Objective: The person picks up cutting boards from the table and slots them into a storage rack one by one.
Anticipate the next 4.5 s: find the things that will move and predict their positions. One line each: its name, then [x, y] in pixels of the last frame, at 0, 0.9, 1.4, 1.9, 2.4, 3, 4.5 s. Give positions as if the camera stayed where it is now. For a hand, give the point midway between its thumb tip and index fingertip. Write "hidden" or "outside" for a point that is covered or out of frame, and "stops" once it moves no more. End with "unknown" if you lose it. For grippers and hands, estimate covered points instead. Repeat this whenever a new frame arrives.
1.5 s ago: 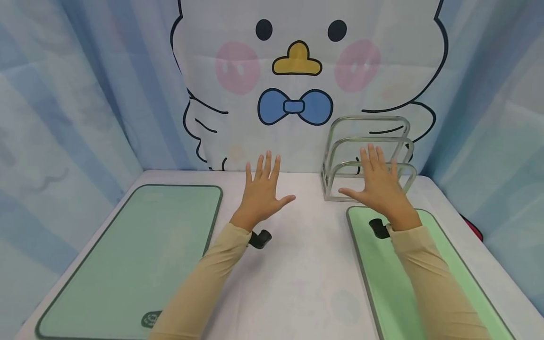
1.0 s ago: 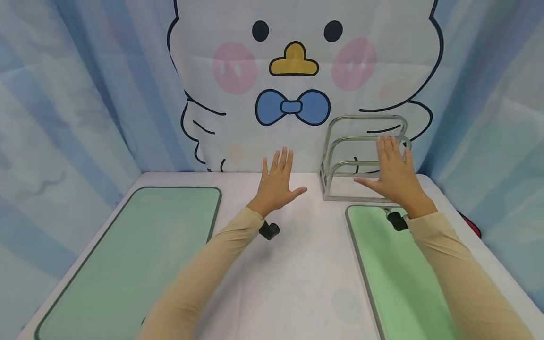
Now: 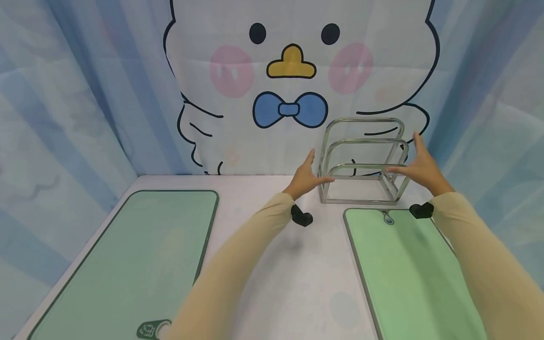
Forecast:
metal wire rack: [362, 162] [363, 163] [356, 163] [345, 164] [332, 165] [313, 166] [289, 170]
left hand: [324, 163] [333, 162] [324, 164] [312, 165] [299, 167] [280, 169] [255, 172]
right hand: [399, 150] [400, 159] [395, 162] [384, 164] [370, 165] [351, 166] [327, 170]

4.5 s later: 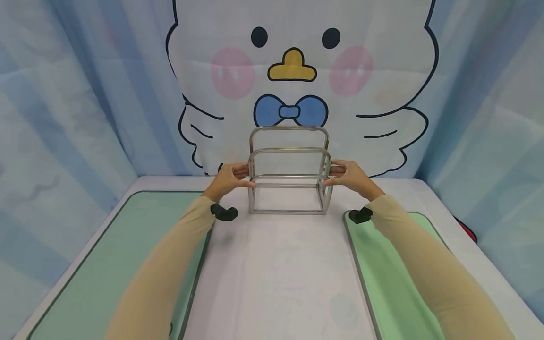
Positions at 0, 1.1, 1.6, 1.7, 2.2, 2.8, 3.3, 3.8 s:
metal wire rack: [289, 172] [280, 182] stops
left hand: [256, 174] [244, 185] [243, 186] [243, 186] [243, 183] [239, 175] [282, 193] [331, 223]
right hand: [327, 172] [320, 181] [321, 183] [321, 183] [322, 183] [332, 184] [360, 195] [397, 209]

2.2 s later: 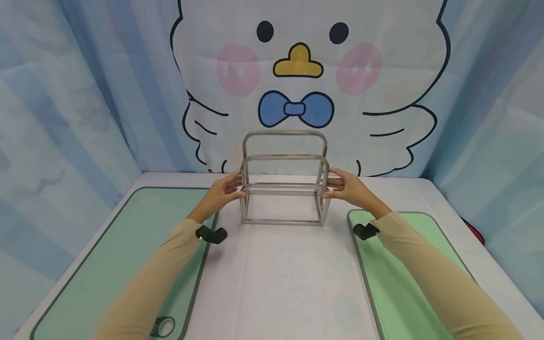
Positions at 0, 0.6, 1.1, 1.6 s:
left hand: [247, 181] [244, 172] [287, 192] [336, 222]
right hand: [326, 181] [336, 183] [366, 194] [403, 209]

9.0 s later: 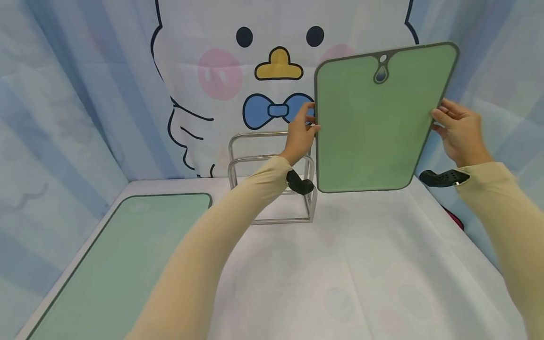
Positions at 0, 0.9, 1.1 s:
light green cutting board: [377, 122] [347, 122] [342, 123]
left hand: [321, 116] [296, 116] [293, 117]

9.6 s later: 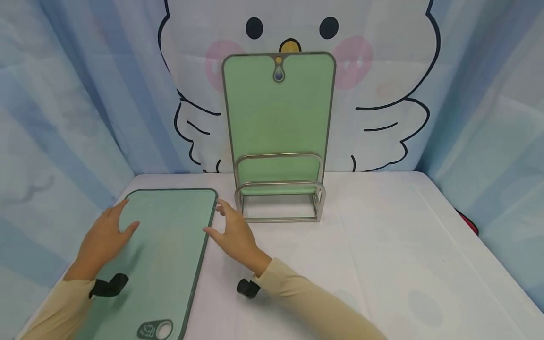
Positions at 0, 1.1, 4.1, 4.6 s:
gray-teal cutting board: [135, 259] [142, 260] [129, 225] [121, 192]
left hand: [139, 210] [113, 230] unknown
right hand: [213, 213] [204, 236] [198, 198] [194, 180]

